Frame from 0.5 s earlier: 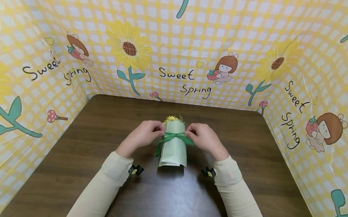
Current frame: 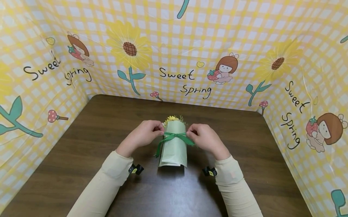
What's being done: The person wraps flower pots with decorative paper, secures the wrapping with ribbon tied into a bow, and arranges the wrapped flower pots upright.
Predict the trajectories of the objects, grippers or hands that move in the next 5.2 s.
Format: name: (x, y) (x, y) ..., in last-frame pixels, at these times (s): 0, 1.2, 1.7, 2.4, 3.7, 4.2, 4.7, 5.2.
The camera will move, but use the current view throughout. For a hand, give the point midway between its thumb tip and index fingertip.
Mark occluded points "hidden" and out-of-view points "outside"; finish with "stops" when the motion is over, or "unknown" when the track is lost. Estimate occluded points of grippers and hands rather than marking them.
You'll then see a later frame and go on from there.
left hand: (158, 132) (158, 132) (158, 132) (159, 131) (155, 130) (157, 137) (158, 140) (159, 142)
right hand: (182, 134) (184, 136) (185, 138) (185, 138) (186, 137) (182, 134) (178, 141) (176, 143)

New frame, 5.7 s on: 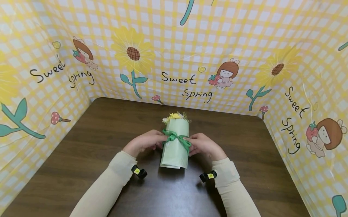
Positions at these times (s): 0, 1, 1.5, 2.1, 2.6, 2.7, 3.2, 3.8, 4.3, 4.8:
flower pot wrapped in green paper: (176, 141) (180, 129) (181, 128) (181, 129) (181, 131) (181, 131) (181, 134) stops
green satin ribbon: (177, 137) (180, 138) (181, 139) (181, 140) (181, 142) (181, 143) (181, 146) stops
left hand: (162, 140) (166, 132) (166, 132) (166, 130) (167, 135) (168, 136) (168, 138) stops
right hand: (178, 141) (181, 131) (182, 131) (182, 132) (182, 135) (182, 136) (182, 137) stops

